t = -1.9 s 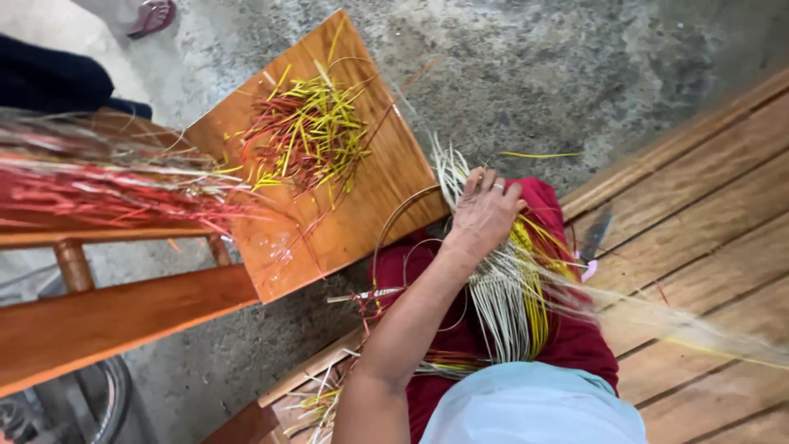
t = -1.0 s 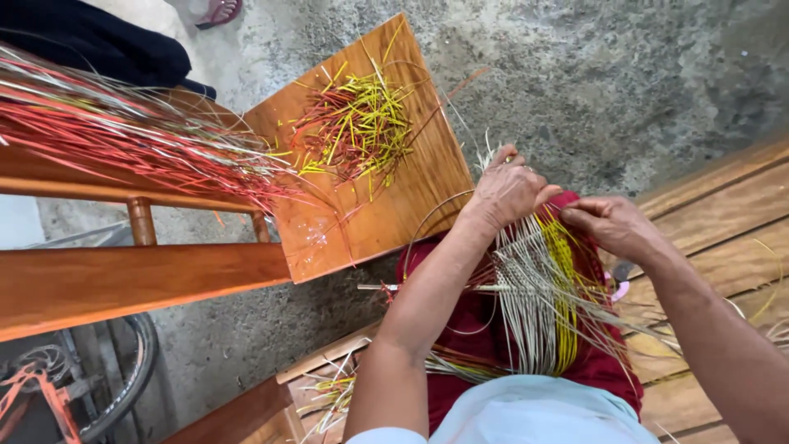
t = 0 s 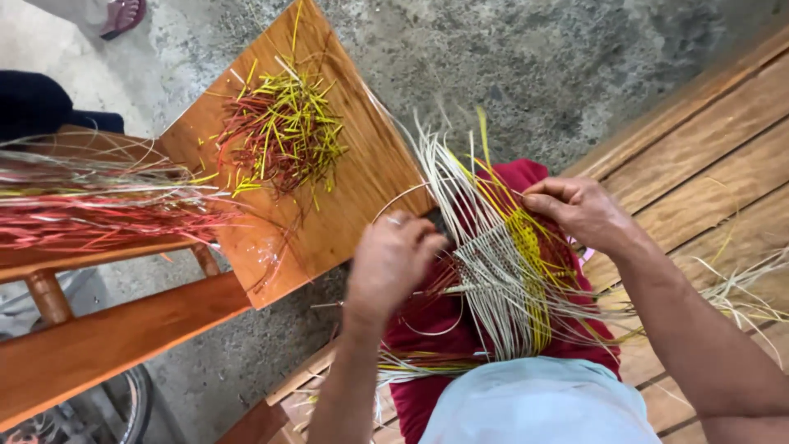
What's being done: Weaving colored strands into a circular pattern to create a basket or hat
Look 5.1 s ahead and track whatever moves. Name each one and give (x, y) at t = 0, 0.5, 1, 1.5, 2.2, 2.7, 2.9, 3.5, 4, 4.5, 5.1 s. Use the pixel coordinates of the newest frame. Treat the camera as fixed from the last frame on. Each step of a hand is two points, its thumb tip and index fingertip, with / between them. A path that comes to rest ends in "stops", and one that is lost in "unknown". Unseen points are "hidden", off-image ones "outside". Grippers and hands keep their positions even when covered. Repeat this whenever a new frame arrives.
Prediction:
woven piece of white, yellow and red strands: (499, 257) (496, 271) (491, 268) (489, 270) (490, 267) (499, 283) (498, 274) (500, 289) (503, 301) (494, 299) (510, 308)
left hand: (445, 239)/(432, 233) (462, 263)/(446, 264) (450, 256)/(445, 260) (441, 257)/(442, 256) (454, 259)/(441, 256) (510, 227)/(521, 211) (512, 215)/(506, 208) (530, 219)/(525, 224) (509, 224)/(535, 218) (514, 227)/(534, 210) (511, 236)/(524, 224)
right hand: (526, 203)/(519, 202) (531, 213)/(522, 215) (525, 209)/(523, 210) (522, 209)/(514, 210) (532, 224)/(516, 217) (524, 233)/(511, 216) (529, 231)/(521, 219) outside/(786, 120) (549, 252)/(544, 250) (507, 328)/(485, 321) (527, 270)/(518, 249)

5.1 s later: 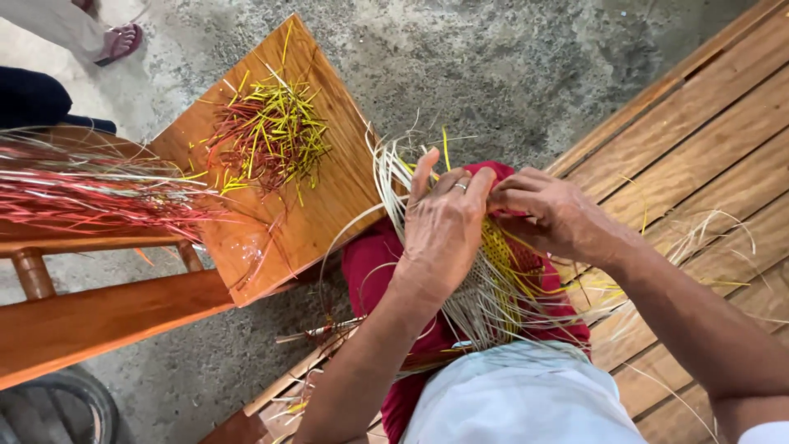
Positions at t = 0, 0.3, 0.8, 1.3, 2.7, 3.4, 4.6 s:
woven piece of white, yellow and red strands: (481, 261) (469, 263) (462, 259) (464, 260) (462, 267) (468, 268) (471, 273)
left hand: (479, 193)/(490, 180) (470, 197)/(475, 189) (462, 212)/(459, 201) (466, 212)/(471, 206) (462, 201)/(456, 206) (465, 224)/(463, 223) (586, 240)/(590, 199)
right hand: (495, 227)/(486, 208) (482, 218)/(477, 213) (479, 200)/(469, 196) (479, 194)/(476, 191) (476, 214)/(458, 210) (477, 215)/(462, 209) (463, 218)/(453, 205)

